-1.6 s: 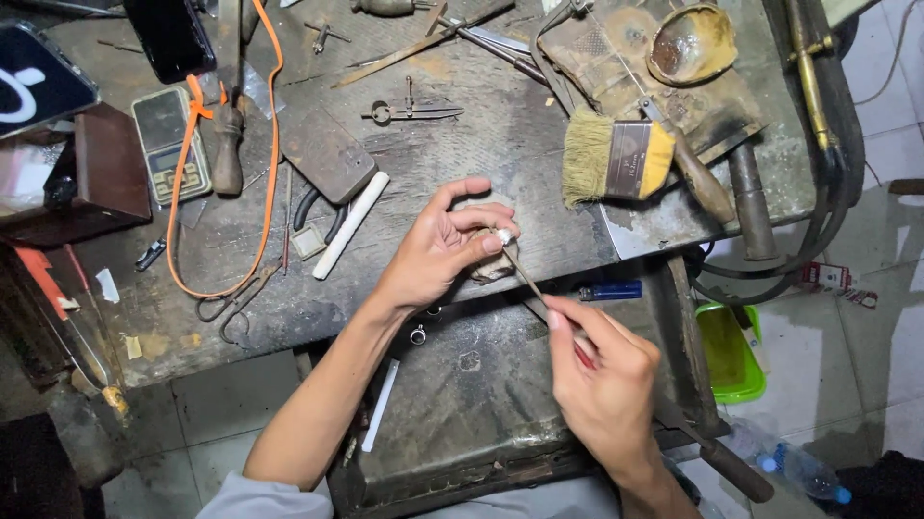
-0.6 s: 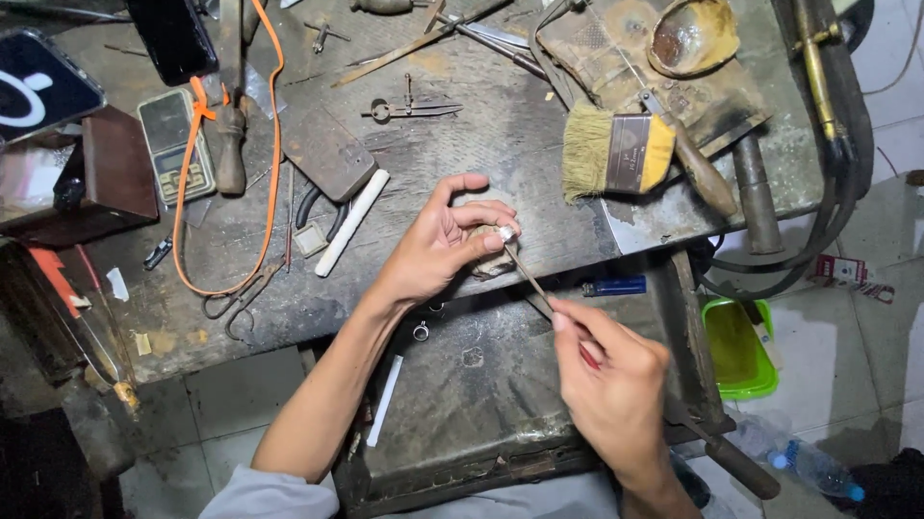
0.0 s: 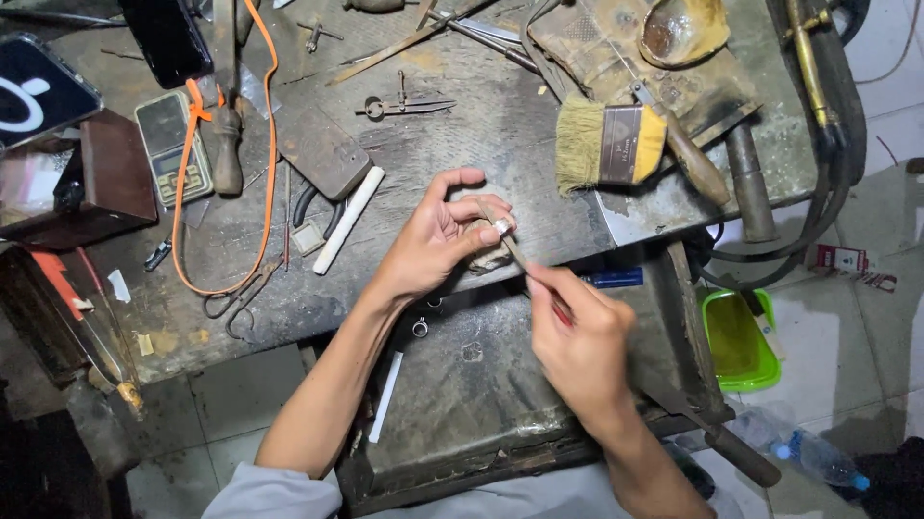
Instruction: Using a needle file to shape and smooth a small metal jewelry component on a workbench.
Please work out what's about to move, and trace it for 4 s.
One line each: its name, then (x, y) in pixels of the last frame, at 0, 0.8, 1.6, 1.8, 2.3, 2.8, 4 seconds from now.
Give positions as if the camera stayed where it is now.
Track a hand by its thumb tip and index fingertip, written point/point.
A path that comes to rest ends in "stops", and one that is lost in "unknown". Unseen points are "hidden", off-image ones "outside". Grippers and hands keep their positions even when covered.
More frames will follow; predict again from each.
red-handled needle file: (523, 264) (537, 290) (512, 242) (538, 284) (504, 242) (509, 243) (533, 292)
left hand: (499, 237)/(481, 177) (496, 235)/(475, 186) (497, 235)/(473, 190) (496, 233)/(476, 194) (496, 235)/(472, 185) (495, 235)/(476, 199) (497, 236)/(472, 200)
right hand: (537, 279)/(522, 271) (550, 304)/(536, 288) (523, 257)/(514, 249) (550, 304)/(546, 281) (520, 256)/(505, 245) (523, 267)/(513, 248) (548, 315)/(534, 298)

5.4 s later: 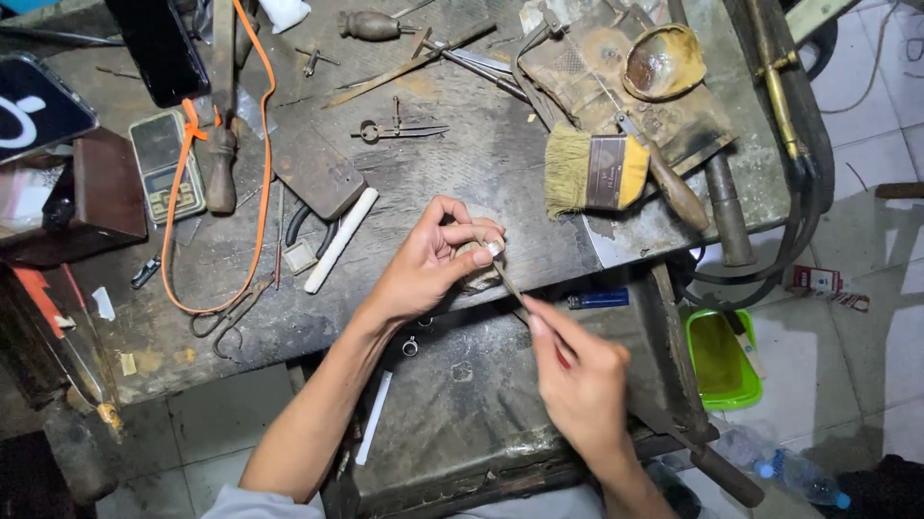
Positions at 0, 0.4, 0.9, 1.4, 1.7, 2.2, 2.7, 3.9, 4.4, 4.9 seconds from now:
red-handled needle file: (517, 296) (507, 273) (512, 287) (521, 302) (501, 261) (499, 260) (502, 275) (519, 288) (509, 284) (531, 308)
left hand: (487, 253)/(467, 229) (488, 252)/(468, 231) (489, 256)/(464, 226) (486, 252)/(463, 226) (486, 253)/(463, 229) (484, 254)/(461, 226) (485, 255)/(458, 216) (487, 254)/(460, 219) (488, 255)/(460, 210) (490, 255)/(459, 225)
right hand: (536, 322)/(529, 297) (524, 301)/(518, 278) (533, 312)/(518, 292) (532, 322)/(523, 297) (511, 284)/(505, 262) (510, 296)/(505, 268) (522, 310)/(509, 289) (537, 308)/(525, 286) (529, 308)/(510, 287) (542, 328)/(531, 302)

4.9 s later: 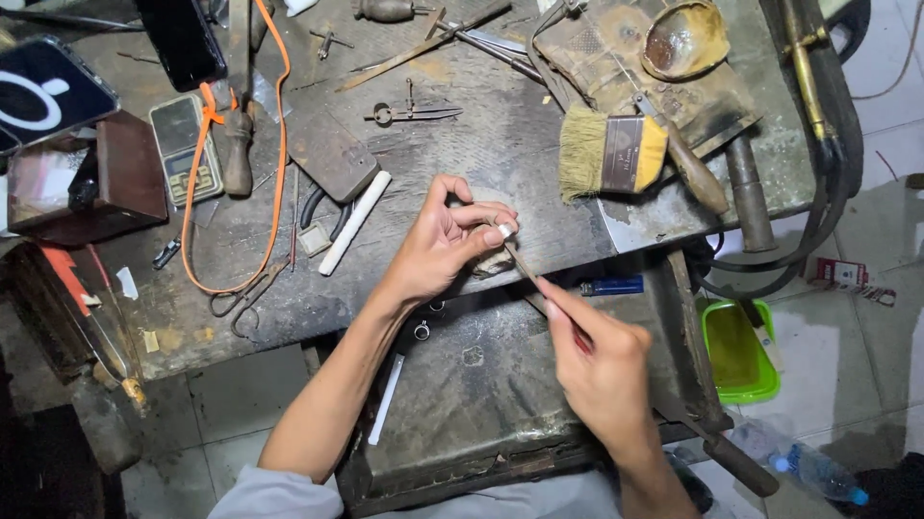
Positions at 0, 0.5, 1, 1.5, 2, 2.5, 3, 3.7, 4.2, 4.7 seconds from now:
red-handled needle file: (539, 285) (542, 289) (546, 292) (507, 243) (511, 244) (509, 243) (514, 244) (535, 267) (559, 292) (549, 232)
small silver ring: (504, 231) (504, 229) (504, 230) (503, 229) (504, 230) (507, 234) (510, 232) (507, 233) (500, 225) (473, 205)
left hand: (499, 233)/(468, 203) (497, 231)/(466, 208) (500, 235)/(467, 206) (500, 239)/(473, 195) (500, 239)/(470, 201) (503, 242)/(477, 193) (505, 237)/(478, 199) (502, 235)/(475, 206) (492, 225)/(468, 203) (473, 217)/(482, 210)
right hand: (550, 306)/(539, 280) (553, 307)/(547, 278) (563, 315)/(546, 293) (528, 264)/(509, 246) (528, 271)/(511, 252) (525, 262)/(511, 246) (533, 265)/(519, 251) (549, 286)/(536, 271) (577, 318)/(573, 296) (570, 261)/(569, 235)

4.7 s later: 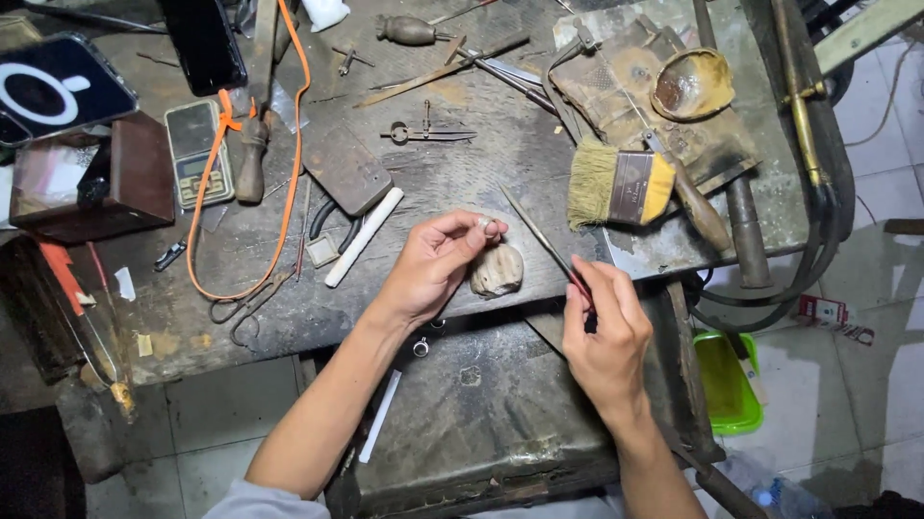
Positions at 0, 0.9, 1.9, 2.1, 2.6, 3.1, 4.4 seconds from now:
red-handled needle file: (556, 257) (552, 305) (525, 296) (530, 299) (533, 303) (526, 288) (538, 312)
small silver ring: (484, 226) (473, 226) (507, 268) stops
left hand: (483, 237)/(492, 231) (467, 229)/(481, 206) (509, 274)/(486, 249) (508, 274)/(490, 248) (507, 271)/(487, 247) (507, 272)/(482, 250) (509, 274)/(480, 253)
right hand: (575, 287)/(576, 261) (535, 350)/(530, 339) (533, 333)/(531, 295) (543, 326)/(534, 296) (542, 334)/(529, 303) (540, 324)/(526, 292) (550, 343)/(539, 311)

